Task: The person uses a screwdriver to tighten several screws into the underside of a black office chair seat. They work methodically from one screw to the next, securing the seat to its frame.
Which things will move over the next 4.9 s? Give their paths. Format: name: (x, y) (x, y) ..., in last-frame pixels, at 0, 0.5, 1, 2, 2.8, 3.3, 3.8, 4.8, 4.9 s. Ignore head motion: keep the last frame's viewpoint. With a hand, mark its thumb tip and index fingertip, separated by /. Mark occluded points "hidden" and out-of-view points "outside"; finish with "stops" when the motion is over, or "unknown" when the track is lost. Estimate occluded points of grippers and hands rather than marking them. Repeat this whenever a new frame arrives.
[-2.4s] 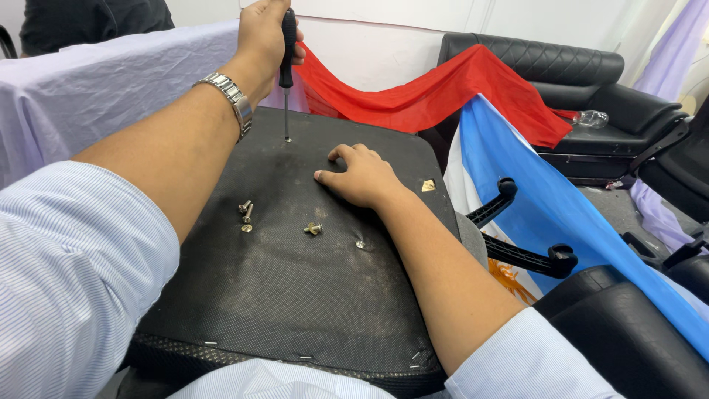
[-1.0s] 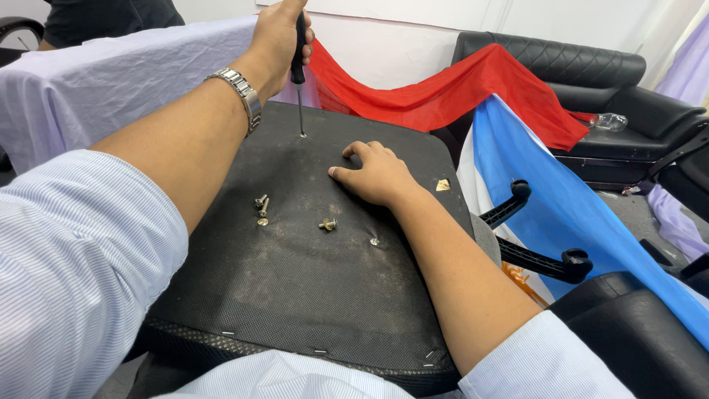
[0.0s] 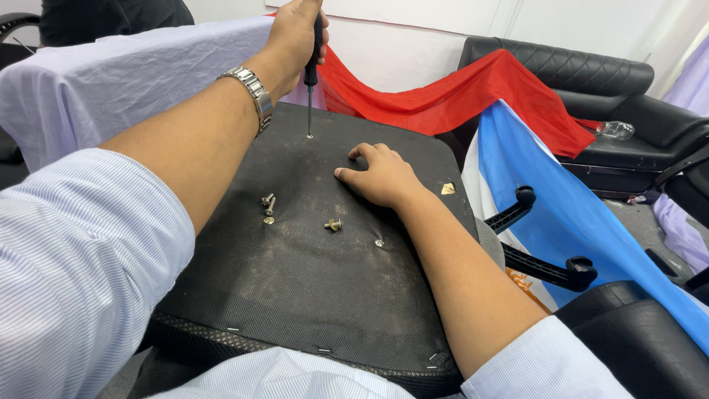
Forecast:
left hand: outside/(322, 26) (312, 2)/(316, 27) outside/(323, 20) (328, 5)/(331, 24) (322, 2)/(330, 34) (308, 6)/(315, 26) (305, 16)/(307, 32) (311, 31)/(311, 48) (306, 27)/(307, 44)

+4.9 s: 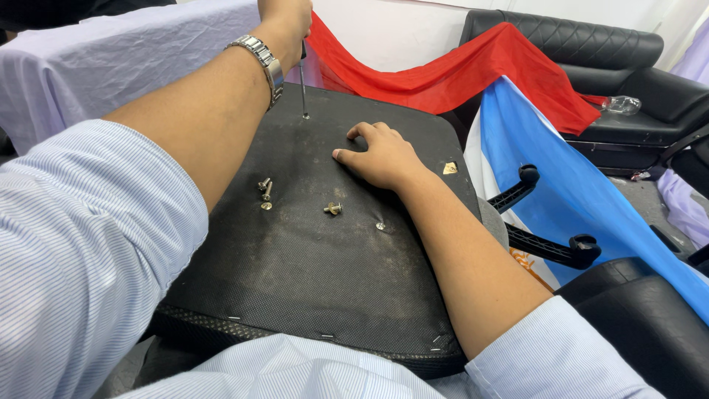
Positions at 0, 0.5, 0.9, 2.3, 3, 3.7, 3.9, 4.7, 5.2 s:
black-handled screwdriver: (302, 53) (305, 53) (303, 53) (310, 54) (313, 57) (311, 53) (312, 52) (303, 49) (314, 64)
left hand: (299, 2)/(300, 20) outside outside/(312, 4) outside/(322, 7) outside/(319, 4) outside/(322, 6) outside outside outside
right hand: (338, 157)/(353, 138) (337, 158)/(352, 140) (337, 159)/(351, 140) (335, 161)/(350, 143) (336, 161)/(351, 143) (334, 161)/(350, 142) (334, 161)/(350, 141) (335, 160)/(350, 142) (321, 131)/(347, 91)

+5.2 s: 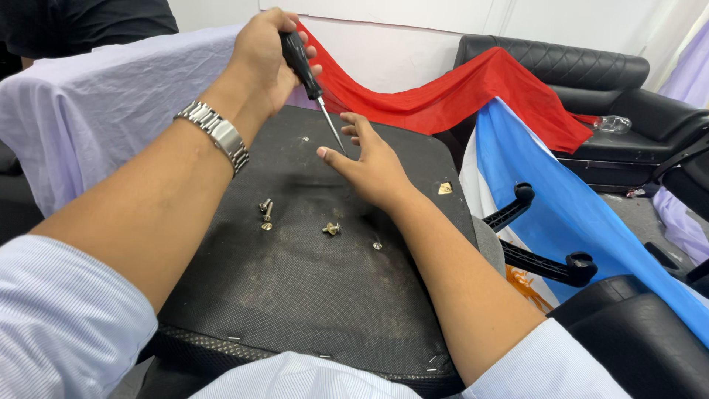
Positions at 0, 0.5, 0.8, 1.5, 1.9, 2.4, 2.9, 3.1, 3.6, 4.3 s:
black-handled screwdriver: (314, 91) (336, 145) (389, 170) (464, 183) (495, 186) (508, 200) (566, 216) (572, 226) (585, 210) (576, 220)
small silver screw: (268, 213) (268, 213) (266, 210) (385, 210) (467, 210) (494, 292) (486, 319) (485, 317) (475, 305) (465, 308)
left hand: (292, 21)/(297, 21) (291, 106)/(291, 104) (268, 231)/(278, 213) (339, 180)/(336, 176) (476, 198)/(472, 201) (494, 281)/(496, 279) (496, 313)/(496, 313) (492, 308)/(488, 308) (486, 293)/(487, 294) (469, 304)/(471, 300)
right hand: (320, 154)/(345, 116) (350, 163)/(350, 162) (398, 187)/(392, 188) (473, 190)/(466, 198) (516, 178)/(474, 174) (523, 195)/(490, 187) (586, 217)/(556, 192) (588, 227)/(555, 209) (605, 205)/(588, 190) (667, 214)/(577, 212)

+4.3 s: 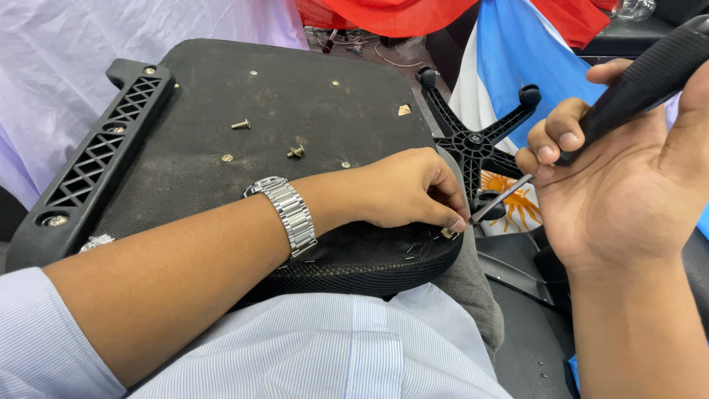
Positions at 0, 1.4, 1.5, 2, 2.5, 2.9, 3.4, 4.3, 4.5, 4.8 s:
black-handled screwdriver: (593, 127) (553, 119) (555, 120) (553, 119) (545, 112) (542, 120) (537, 107) (528, 105) (526, 103) (517, 105)
right hand: outside/(595, 118) (641, 69)/(587, 83) (647, 69)/(588, 90) (618, 59)/(598, 66) (680, 24)/(573, 37) (634, 27)/(618, 48) outside/(561, 56) outside/(558, 51) outside/(547, 44) outside/(540, 34)

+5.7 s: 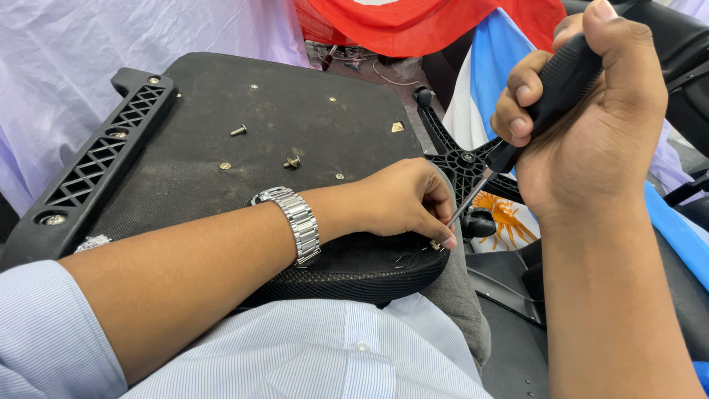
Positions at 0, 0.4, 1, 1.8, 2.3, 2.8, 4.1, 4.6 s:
left hand: (450, 245)/(440, 236) (453, 244)/(441, 237) (429, 276)/(442, 188) (429, 271)/(436, 192) (450, 246)/(441, 233) (426, 276)/(449, 193) (436, 251)/(442, 207) (449, 245)/(439, 239)
right hand: (610, 31)/(568, 68) (603, 26)/(543, 59) (631, 48)/(547, 80) (629, 38)/(540, 75) (610, 37)/(550, 74) (624, 43)/(552, 69) (620, 60)/(551, 88) (626, 48)/(550, 98)

